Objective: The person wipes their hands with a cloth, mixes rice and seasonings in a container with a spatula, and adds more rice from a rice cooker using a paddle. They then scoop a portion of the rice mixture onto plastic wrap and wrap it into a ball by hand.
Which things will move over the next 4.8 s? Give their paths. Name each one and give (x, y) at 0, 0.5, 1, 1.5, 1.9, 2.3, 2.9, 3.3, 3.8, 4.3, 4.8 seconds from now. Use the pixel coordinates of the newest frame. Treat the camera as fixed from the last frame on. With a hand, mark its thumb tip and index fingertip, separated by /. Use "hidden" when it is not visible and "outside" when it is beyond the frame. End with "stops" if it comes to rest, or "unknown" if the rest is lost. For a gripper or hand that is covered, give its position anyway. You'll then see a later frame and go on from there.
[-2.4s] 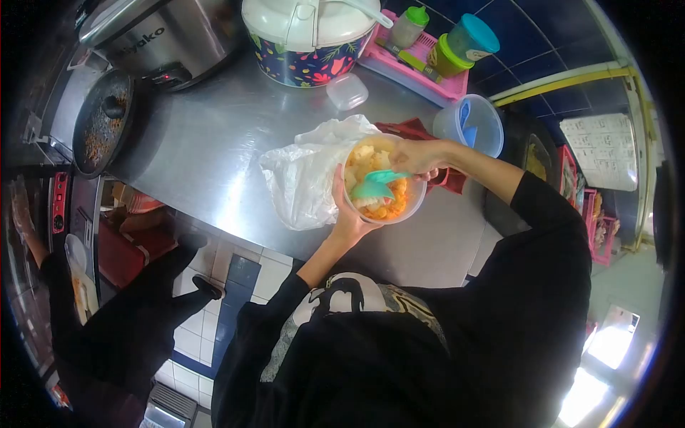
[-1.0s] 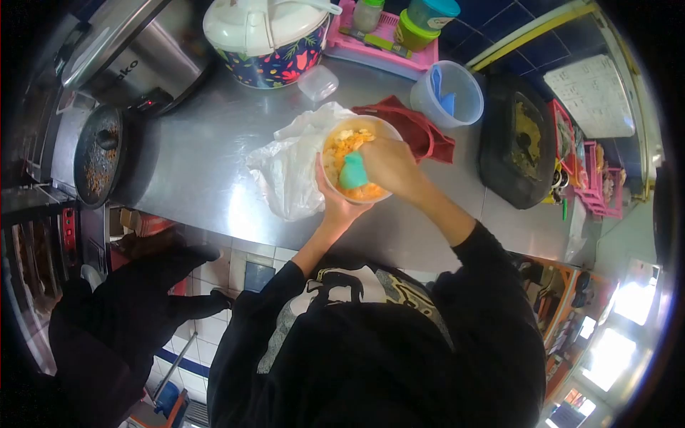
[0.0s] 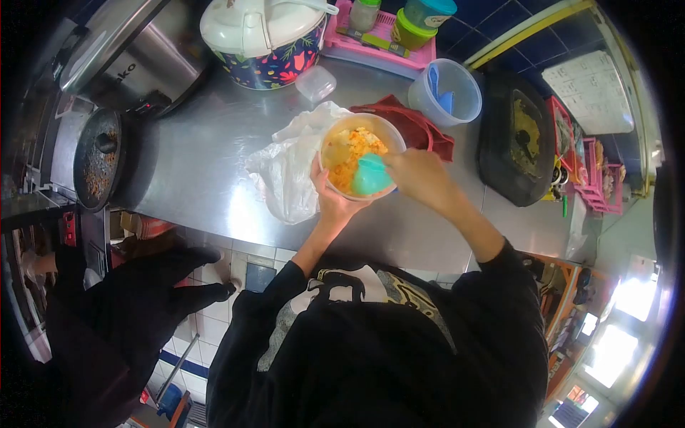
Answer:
teal plastic rice scoop: (371, 173) (350, 170) (359, 164) (351, 163) (346, 149) (347, 142) (358, 141) (358, 156) (361, 128) (360, 155) (369, 167)
left hand: (378, 192)/(327, 166) (377, 194)/(327, 169) (375, 193)/(326, 167) (374, 196)/(328, 169) (373, 192)/(328, 166) (373, 192)/(330, 169) (372, 189)/(329, 168) (372, 189)/(320, 153) stops
right hand: (389, 171)/(388, 167) (373, 168)/(373, 161) (379, 159)/(383, 157) (373, 155)/(376, 158) (360, 167)/(362, 159) (373, 153)/(369, 141) (381, 147)/(378, 138) (379, 151)/(381, 157) (390, 138)/(387, 137) (381, 152)/(379, 147) (390, 164)/(387, 161)

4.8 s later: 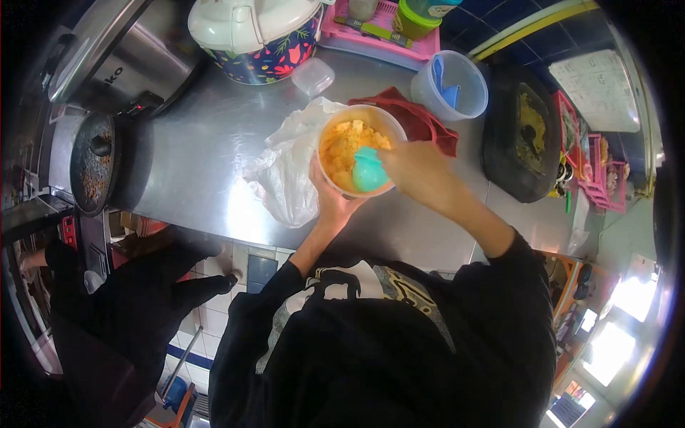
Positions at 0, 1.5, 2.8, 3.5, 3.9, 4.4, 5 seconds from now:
teal plastic rice scoop: (369, 169) (355, 145) (365, 159) (368, 150) (360, 158) (361, 131) (359, 137)
right hand: (391, 166)/(389, 163) (378, 139)/(379, 136) (385, 153)/(388, 162) (391, 145)/(389, 141) (382, 149)/(384, 154) (395, 141)/(393, 140) (386, 134)/(383, 132)

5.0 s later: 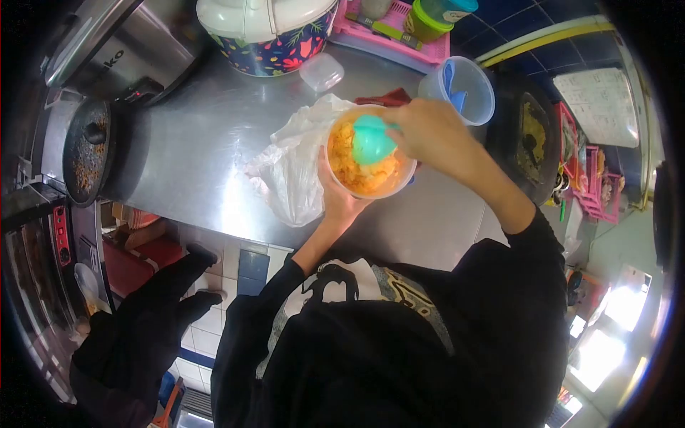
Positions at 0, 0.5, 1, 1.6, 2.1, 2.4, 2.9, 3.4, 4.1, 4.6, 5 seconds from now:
teal plastic rice scoop: (372, 139) (371, 165) (381, 134) (369, 150) (367, 165) (351, 146) (361, 164) (366, 149) (361, 151) (371, 148) (361, 147)
left hand: (385, 190)/(326, 149) (387, 191)/(325, 150) (385, 190)/(324, 149) (387, 188)/(330, 148) (386, 191)/(330, 150) (385, 191)/(328, 151) (386, 189)/(330, 149) (389, 188)/(333, 149) (386, 191)/(328, 156) (385, 205)/(327, 142) (392, 201)/(327, 161)
right hand: (400, 138)/(397, 135) (391, 150)/(398, 153) (405, 137)/(406, 145) (390, 156)/(389, 147) (388, 160)/(383, 153) (377, 153)/(371, 142) (382, 165)/(378, 155) (386, 157)/(386, 145) (387, 155)/(385, 146) (394, 157)/(394, 155) (382, 168)/(384, 160)

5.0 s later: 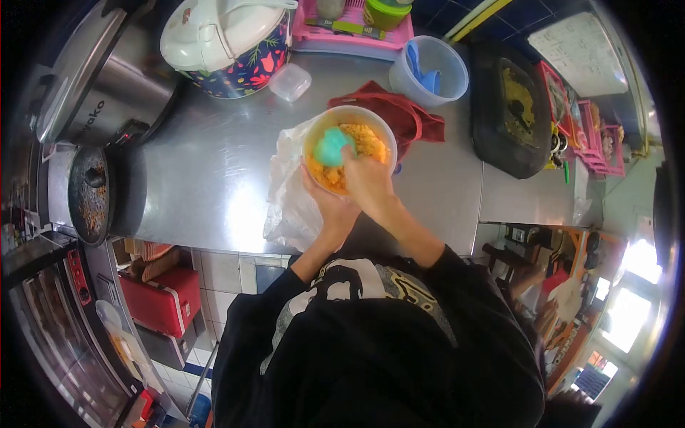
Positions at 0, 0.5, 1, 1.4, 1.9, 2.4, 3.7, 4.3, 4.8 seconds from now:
round plastic tub of orange rice: (349, 151) (351, 152) (356, 156) stops
teal plastic rice scoop: (335, 146) (339, 156) (366, 176) (365, 139) (356, 152) (365, 171) (342, 174) (361, 137) (358, 179)
left hand: (375, 193)/(305, 166) (375, 193)/(305, 171) (373, 196)/(306, 163) (368, 210)/(305, 181) (372, 189)/(315, 152) (373, 189)/(319, 150) (368, 199)/(305, 173) (369, 207)/(304, 172) (372, 196)/(305, 168)
right hand: (359, 162)/(360, 154) (362, 168)/(360, 157) (382, 175)/(380, 170) (378, 163)/(382, 155) (373, 160)/(370, 151) (377, 177)/(377, 169) (363, 174)/(358, 163) (372, 167)/(379, 161) (376, 181)/(374, 174)

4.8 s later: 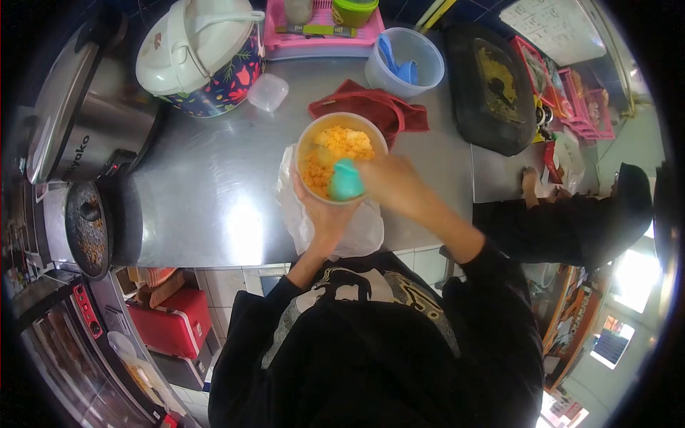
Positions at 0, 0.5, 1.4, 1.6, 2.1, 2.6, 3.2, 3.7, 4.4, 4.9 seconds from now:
teal plastic rice scoop: (346, 179) (336, 150) (322, 159) (354, 178) (341, 155) (341, 178) (326, 143) (338, 176) (340, 153) (332, 177)
left hand: (363, 193)/(293, 175) (364, 204)/(297, 175) (369, 196)/(301, 172) (368, 194)/(303, 169) (366, 195)/(301, 160) (351, 201)/(296, 161) (367, 203)/(294, 179) (363, 195)/(297, 178) (363, 196)/(293, 175) (360, 194)/(301, 172)
right hand: (364, 178)/(361, 172) (360, 167)/(364, 149) (344, 157)/(341, 146) (368, 169)/(362, 163) (364, 154)/(365, 151) (348, 156)/(349, 152) (350, 140)/(353, 136) (358, 163)/(366, 168) (363, 151)/(362, 144) (358, 173)/(362, 178)

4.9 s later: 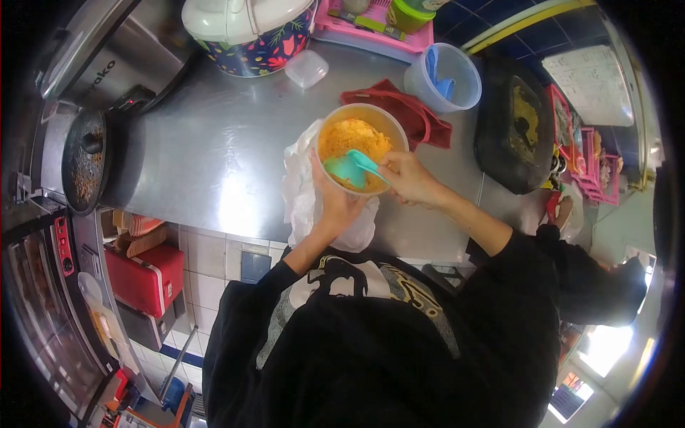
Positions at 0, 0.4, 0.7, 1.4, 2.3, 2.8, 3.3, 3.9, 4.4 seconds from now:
teal plastic rice scoop: (353, 167) (375, 150) (357, 163) (400, 154) (380, 180) (372, 184) (241, 169) (217, 183) (224, 180)
crumpled white plastic wrap pile: (310, 203) (310, 203) (310, 203) (331, 210) (314, 207) stops
single translucent plastic wrap sheet: hidden hidden hidden hidden hidden (225, 164) (207, 174) stops
left hand: (373, 191)/(322, 154) (375, 191)/(322, 152) (377, 193)/(314, 155) (307, 204)/(292, 179) (293, 172)/(290, 168) (186, 159)/(187, 153) (200, 191)/(184, 159) (200, 210)/(177, 175) (200, 214)/(176, 179)
right hand: (380, 169)/(382, 175) (400, 155)/(397, 163) (383, 168)/(384, 173) (427, 178)/(420, 183) (387, 217)/(379, 220) (373, 225)/(362, 230) (256, 192)/(252, 198) (225, 219)/(222, 197) (240, 222)/(223, 196)

